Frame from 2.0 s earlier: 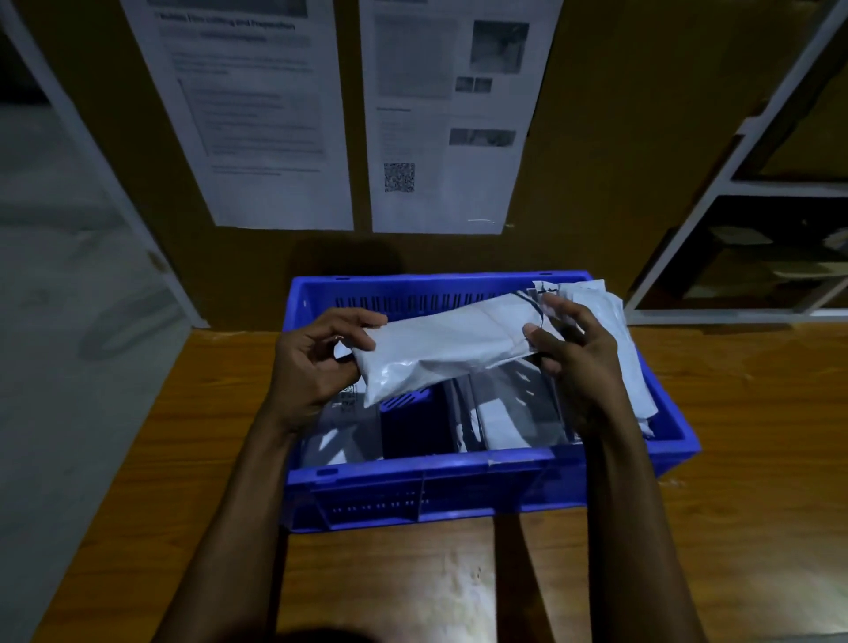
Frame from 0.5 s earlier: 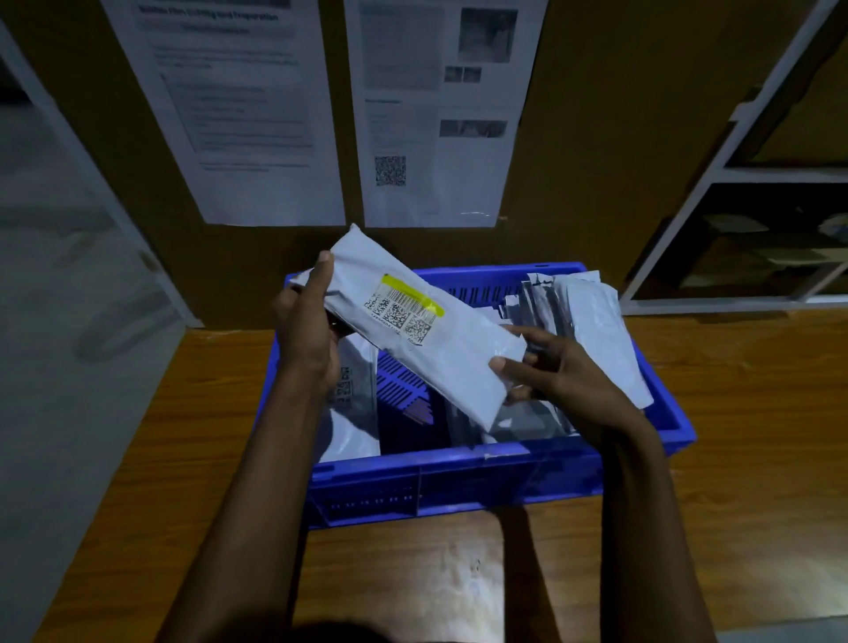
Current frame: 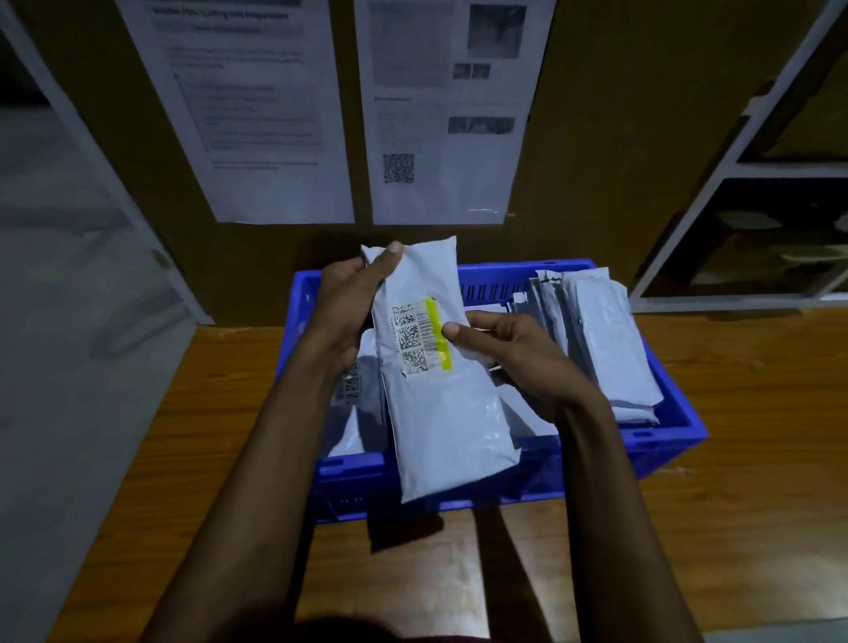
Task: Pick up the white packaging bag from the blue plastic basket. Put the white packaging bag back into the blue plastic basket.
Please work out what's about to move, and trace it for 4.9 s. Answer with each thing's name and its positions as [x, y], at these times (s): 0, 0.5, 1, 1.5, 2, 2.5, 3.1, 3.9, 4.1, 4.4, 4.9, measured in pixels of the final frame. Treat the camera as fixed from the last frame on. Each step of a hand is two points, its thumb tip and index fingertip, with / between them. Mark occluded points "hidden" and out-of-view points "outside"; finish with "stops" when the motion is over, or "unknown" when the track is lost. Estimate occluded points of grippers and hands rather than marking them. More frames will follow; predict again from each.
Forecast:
white mailer bag with yellow-striped label: [437, 369] [396, 332] [365, 345] [347, 386] stops
white mailer bag with barcode label: [522, 402] [522, 402] [522, 402] [522, 402] [522, 402] [522, 402] [518, 381] [458, 342] [442, 345] [446, 330] [480, 288]
left hand: [399, 248]/[409, 266] [400, 322]/[402, 298] [372, 337]/[347, 306] [348, 365]/[350, 343] [353, 409]/[363, 351] [399, 369]/[395, 316] [489, 370]/[469, 378] [432, 326]/[433, 315] [423, 320]/[427, 301] [406, 307]/[409, 292] [406, 312]/[406, 293]
right hand: [449, 325]/[431, 328] [452, 293]/[435, 309] [405, 307]/[404, 315] [370, 369]/[382, 374] [411, 337]/[405, 327] [422, 326]/[424, 319] [511, 368]/[506, 343] [514, 300]/[524, 276] [499, 298]/[530, 258] [520, 296]/[531, 266] [550, 280]/[588, 280]

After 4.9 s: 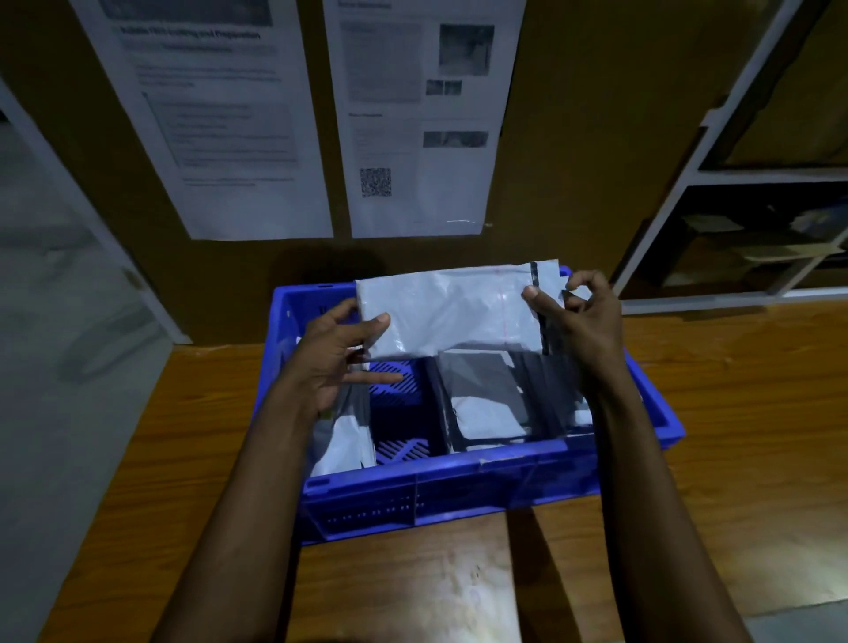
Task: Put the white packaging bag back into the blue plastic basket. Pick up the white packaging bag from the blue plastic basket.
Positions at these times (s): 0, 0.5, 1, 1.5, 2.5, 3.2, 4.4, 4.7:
white mailer bag with barcode label: [457, 309] [461, 299] [462, 297] [459, 291] [465, 283] [426, 322] [311, 401] [331, 401]
left hand: [389, 324]/[388, 305] [379, 298]/[365, 255] [372, 316]/[374, 282] [366, 299]/[366, 291] [392, 322]/[392, 314] [406, 330]/[403, 322] [333, 367]/[338, 359] [359, 343]/[361, 338]
right hand: [528, 288]/[565, 287] [565, 291]/[551, 271] [564, 320]/[541, 289] [542, 295]/[545, 293] [481, 314]/[481, 294] [461, 323]/[460, 301] [357, 396]/[371, 367] [388, 352]/[398, 333]

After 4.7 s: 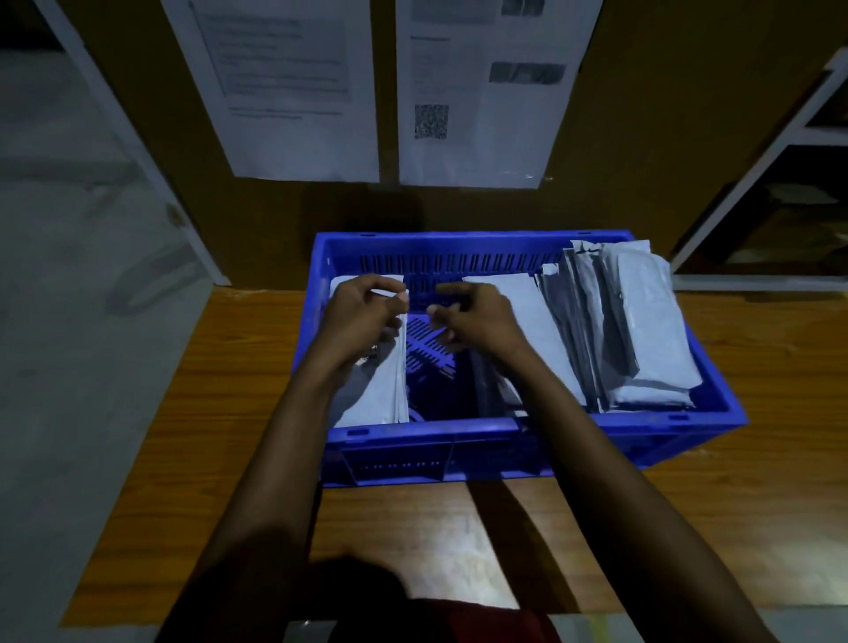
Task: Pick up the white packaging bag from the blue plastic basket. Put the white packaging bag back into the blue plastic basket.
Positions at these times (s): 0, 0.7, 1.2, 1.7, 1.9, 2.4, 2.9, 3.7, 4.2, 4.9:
white mailer bag with barcode label: [530, 338] [519, 329] [479, 297] [475, 251] [499, 248] [518, 243] [546, 240] [543, 243] [546, 240] [452, 273]
left hand: [402, 297]/[405, 292] [474, 323]/[467, 321] [471, 303]/[464, 295] [443, 274]/[430, 253] [412, 262]/[409, 250] [399, 247]/[395, 233] [406, 258]/[416, 224] [415, 229]/[415, 231] [447, 289]/[440, 274] [410, 266]/[402, 251]
right hand: [430, 309]/[441, 290] [493, 378]/[520, 333] [498, 370]/[501, 308] [549, 293]/[579, 250] [576, 284]/[604, 240] [617, 274]/[608, 246] [637, 268]/[646, 234] [651, 238]/[628, 238] [574, 263]/[581, 237] [489, 281]/[488, 259]

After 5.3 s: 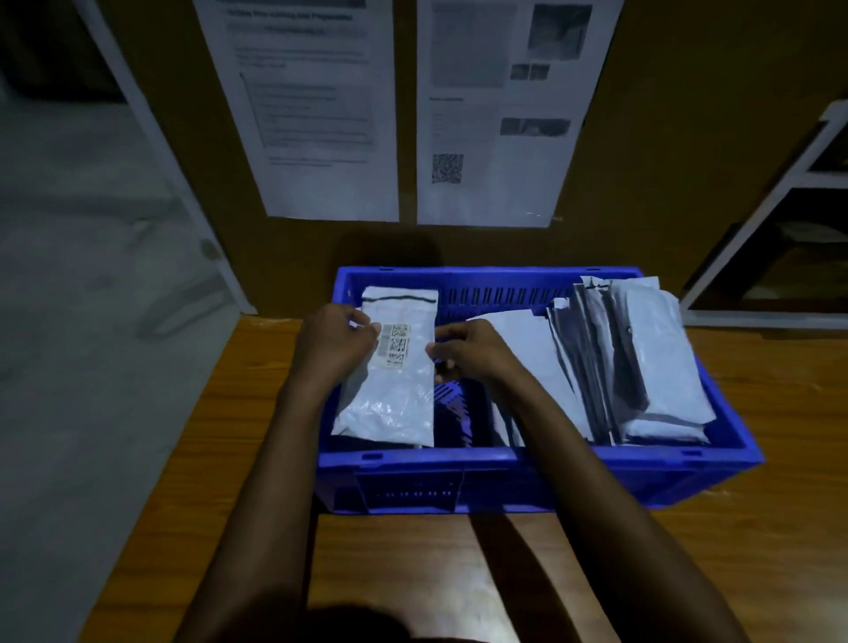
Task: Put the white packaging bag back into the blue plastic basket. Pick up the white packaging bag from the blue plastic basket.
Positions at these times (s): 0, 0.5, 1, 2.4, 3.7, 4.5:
white mailer bag with barcode label: [392, 363] [380, 373] [412, 376] stops
white mailer bag with barcode label: [535, 370] [535, 370] [535, 370] [493, 301] [537, 273] [567, 274]
left hand: [377, 320]/[372, 319] [389, 341]/[391, 332] [437, 315]/[442, 311] [450, 298]/[444, 281] [415, 271]/[435, 246] [438, 279]/[442, 249]
right hand: [431, 355]/[427, 351] [411, 361]/[424, 330] [468, 324]/[475, 311] [555, 322]/[602, 259] [642, 283]/[624, 274] [637, 305]/[649, 277]

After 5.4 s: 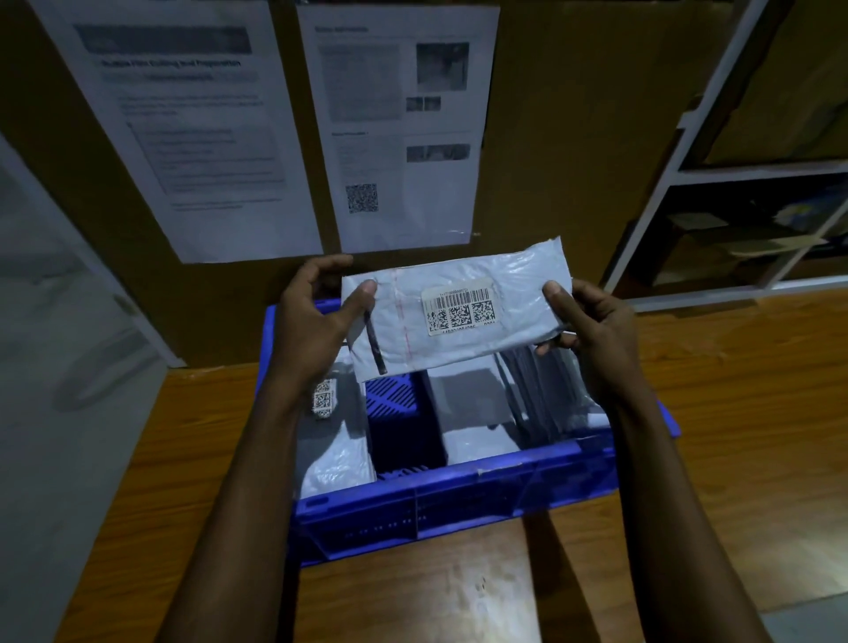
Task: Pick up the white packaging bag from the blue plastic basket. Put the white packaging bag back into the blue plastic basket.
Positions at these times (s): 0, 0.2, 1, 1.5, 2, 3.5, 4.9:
white mailer bag with barcode label: [457, 309] [461, 311] [446, 302] [366, 344] [327, 406] [313, 384] [313, 384]
white mailer bag with barcode label: [473, 404] [473, 404] [473, 404] [473, 404] [473, 404] [451, 559] outside
left hand: [370, 287]/[352, 264] [421, 285]/[405, 256] [437, 269]/[427, 263] [325, 314]/[312, 316] [311, 391]/[306, 388] [350, 566]/[338, 494] outside
right hand: [549, 290]/[539, 291] [541, 279]/[532, 279] [485, 284]/[478, 269] [393, 323]/[395, 313] [342, 392]/[367, 384] [549, 466]/[553, 414] outside

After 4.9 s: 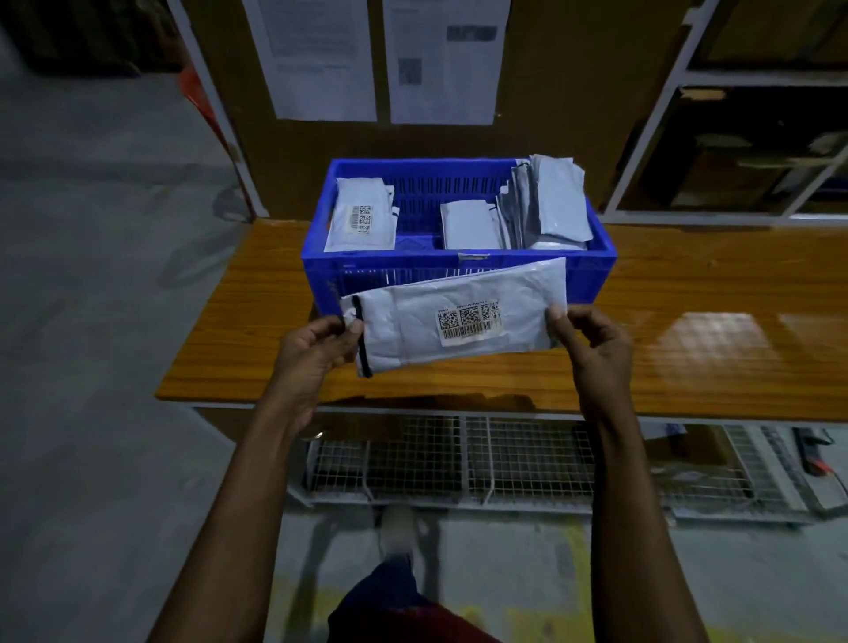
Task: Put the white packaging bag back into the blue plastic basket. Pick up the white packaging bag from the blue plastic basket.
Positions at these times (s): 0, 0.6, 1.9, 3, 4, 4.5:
white mailer bag with barcode label: [457, 317] [471, 339] [378, 197] [364, 214] stops
left hand: [361, 326]/[364, 322] [379, 326]/[369, 306] [357, 177]/[354, 170] [398, 195]/[377, 162] [399, 227]/[378, 182] [401, 230]/[378, 180]
right hand: [551, 312]/[549, 321] [560, 332]/[556, 326] [401, 185]/[401, 189] [401, 194]/[410, 187] [412, 207]/[415, 207] [404, 166]/[369, 209]

